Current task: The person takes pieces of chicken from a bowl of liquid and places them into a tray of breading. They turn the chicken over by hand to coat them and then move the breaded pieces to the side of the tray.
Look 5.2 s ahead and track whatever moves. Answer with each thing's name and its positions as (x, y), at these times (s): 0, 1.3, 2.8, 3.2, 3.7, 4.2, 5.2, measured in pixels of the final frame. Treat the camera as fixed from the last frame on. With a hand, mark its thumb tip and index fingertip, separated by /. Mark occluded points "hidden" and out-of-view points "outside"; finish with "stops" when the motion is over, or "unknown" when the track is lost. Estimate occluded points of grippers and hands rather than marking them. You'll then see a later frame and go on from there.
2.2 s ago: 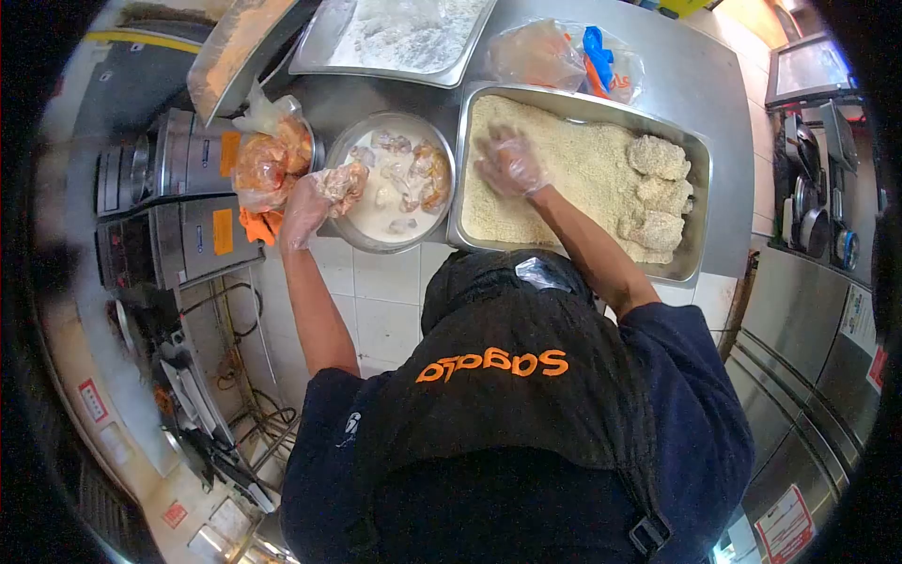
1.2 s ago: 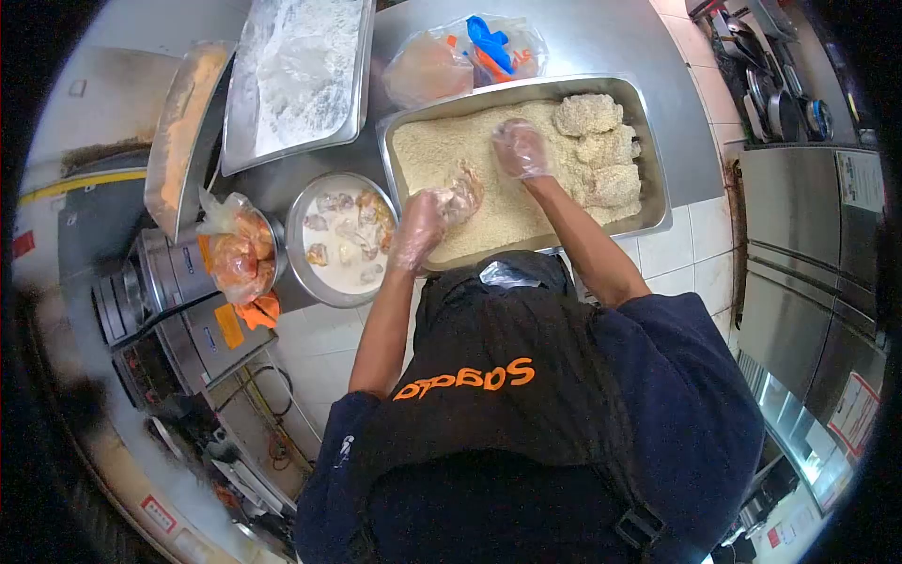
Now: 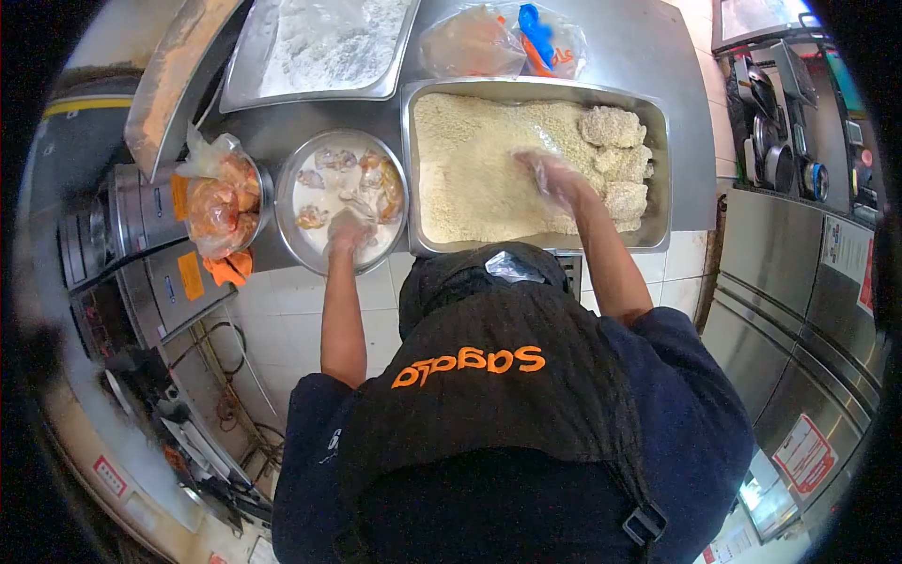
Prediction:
chicken piece: (489, 166) (489, 166) (489, 166) (463, 168) (478, 157) (489, 149) (522, 147)
left hand: (370, 229)/(358, 223) (328, 211)/(325, 195) (329, 205)/(332, 189) (316, 201)/(328, 190) (324, 199)/(331, 186) (313, 206)/(310, 188) (320, 207)/(324, 198)
right hand: (523, 158)/(515, 158) (445, 157)/(467, 129) (473, 176)/(479, 170) (493, 129)/(477, 138) (473, 163)/(488, 145) (480, 138)/(496, 132) (518, 147)/(524, 135)

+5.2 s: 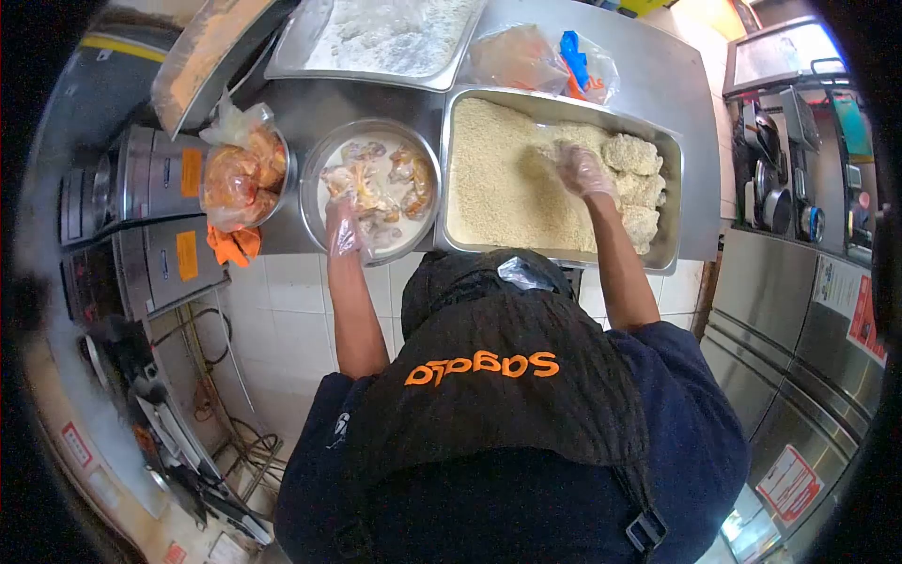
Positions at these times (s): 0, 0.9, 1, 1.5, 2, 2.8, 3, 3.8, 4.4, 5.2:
chicken piece: (561, 158) (531, 163) (546, 163) (560, 150) (580, 165) (640, 159) stops
chicken piece: (355, 185) (351, 189) (354, 186) (355, 188) (351, 189) (344, 209) (346, 203) (481, 146) (556, 162) (556, 162)
left hand: (347, 193)/(351, 186) (357, 204)/(355, 193) (355, 195)/(358, 189) (345, 187)/(356, 187) (356, 195)/(355, 190) (337, 217)/(335, 208) (336, 211)/(334, 198) (451, 151)/(447, 134) (393, 180)/(391, 173) (397, 239)/(387, 224)
right hand: (550, 161)/(555, 151) (524, 172)/(521, 167) (531, 171)/(534, 165) (565, 138)/(562, 138) (579, 180)/(591, 170) (588, 168)/(594, 168) (520, 163)/(528, 160) (564, 156)/(574, 149) (548, 140)/(551, 141) (563, 192)/(551, 192)

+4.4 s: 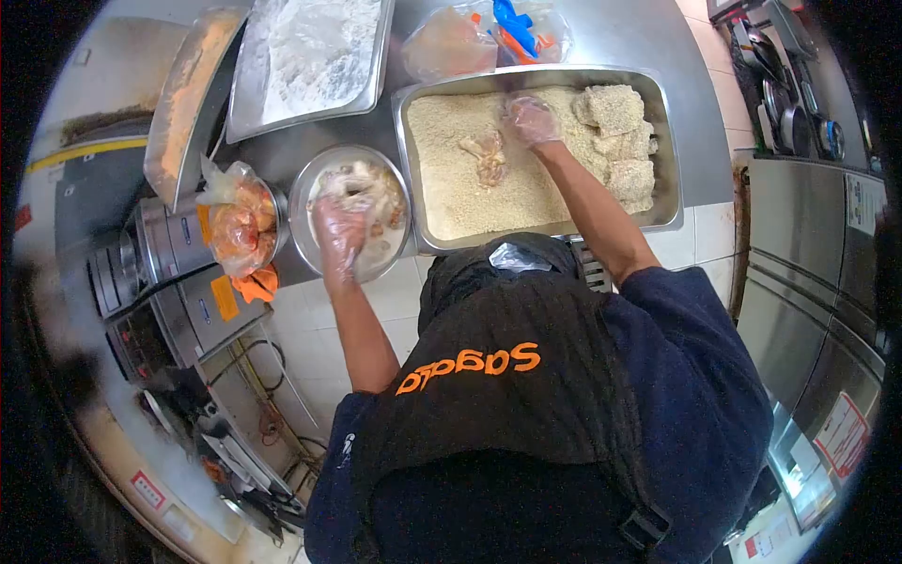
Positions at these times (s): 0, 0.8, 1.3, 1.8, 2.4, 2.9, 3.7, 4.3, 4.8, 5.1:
chicken piece: (486, 157) (486, 157) (486, 157) (486, 157) (486, 157) (486, 157) (486, 157) (489, 125) (496, 145) (500, 155)
chicken piece: hidden hidden (363, 236) (338, 213) (353, 220) (355, 221) (339, 223) (325, 226) stops
left hand: (357, 202)/(353, 196) (387, 250)/(378, 237) (359, 245)/(359, 233) (341, 213)/(341, 201) (329, 211)/(344, 209) (338, 222)/(350, 211) (342, 227)/(343, 213) (338, 225)/(337, 219) stops
right hand: (512, 115)/(516, 114) (532, 167)/(525, 169) (448, 129)/(470, 117) (452, 143)/(468, 132) (456, 153)/(474, 127) (487, 172)/(505, 148) (481, 207)/(463, 177) (476, 119)/(493, 103) (492, 137)/(502, 130) (481, 147)/(497, 136)

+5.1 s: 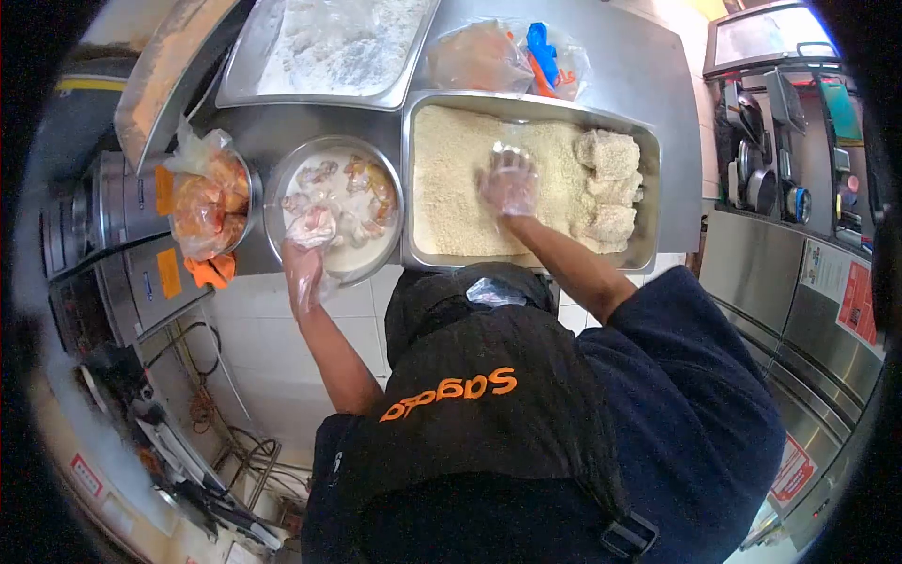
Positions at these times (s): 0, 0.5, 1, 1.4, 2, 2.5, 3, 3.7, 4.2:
chicken piece: (503, 177) (500, 194) (513, 154) (513, 154) (507, 153) (524, 175) (617, 195) stops
chicken piece: (313, 226) (304, 214) (304, 218) (303, 219) (304, 215) (308, 213) (313, 203) (303, 223) (305, 219)
left hand: (324, 222)/(322, 213) (312, 225)/(308, 211) (303, 229)/(297, 214) (295, 223)/(294, 213) (272, 224)/(291, 210) (294, 217)/(302, 206) (318, 210)/(323, 200) (295, 219)/(308, 207) (320, 229)/(312, 221)
right hand: (483, 168)/(499, 159) (493, 213)/(497, 200) (514, 200)/(522, 187) (452, 209)/(457, 208) (501, 151)/(507, 152) (513, 185)/(534, 165) (624, 188)/(633, 180) (440, 168)/(443, 151) (489, 174)/(496, 154)

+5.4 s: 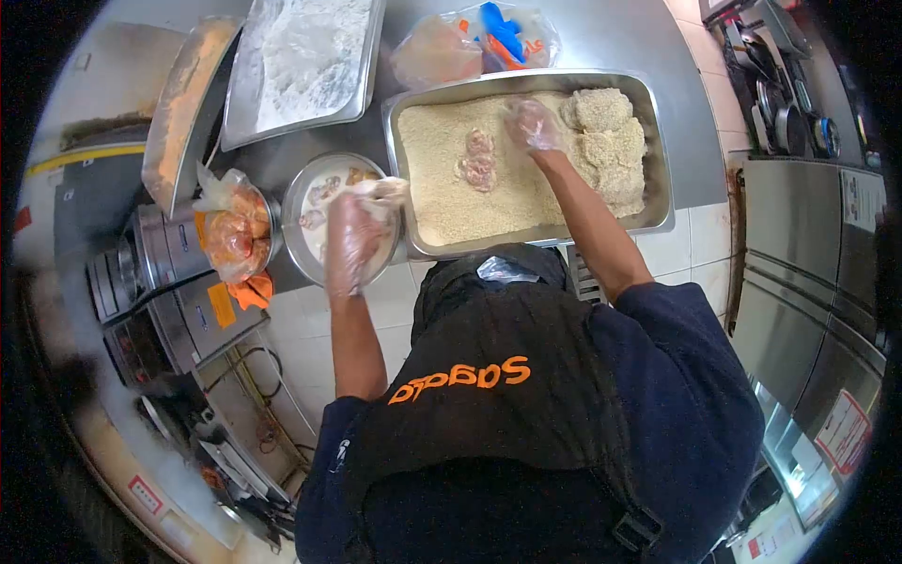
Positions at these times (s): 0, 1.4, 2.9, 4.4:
chicken piece: hidden hidden (355, 208) (336, 227)
left hand: (378, 219)/(378, 207) (378, 229)/(365, 224) (335, 231)/(340, 222) (330, 237)/(329, 227)
right hand: (508, 118)/(514, 113) (431, 138)/(453, 138) (469, 170)/(465, 165) (464, 157)/(478, 136)

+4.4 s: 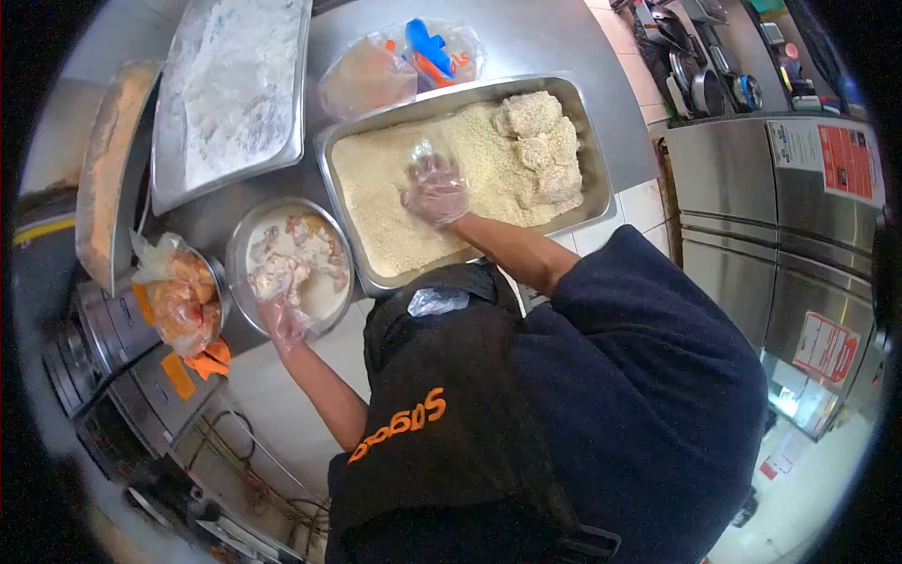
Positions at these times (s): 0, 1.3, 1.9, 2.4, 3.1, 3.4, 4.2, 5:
chicken piece: hidden (530, 153) (550, 143) (536, 150) stops
chicken piece: (279, 275) (266, 265) (260, 290) (243, 288) (400, 195) (416, 187) (416, 187) hidden
left hand: (279, 288)/(275, 278) (258, 281)/(256, 272) (250, 297)/(248, 289) (248, 294)/(242, 289) (391, 218)/(394, 207) (303, 264)/(294, 254) (329, 284)/(322, 278) (282, 282)/(270, 269)
right hand: (404, 183)/(415, 159) (532, 164)/(526, 152) (526, 152)/(535, 143) (385, 214)/(381, 194) (460, 138)/(466, 128) (429, 137)/(432, 131) (467, 175)/(454, 182) (388, 192)/(399, 169)

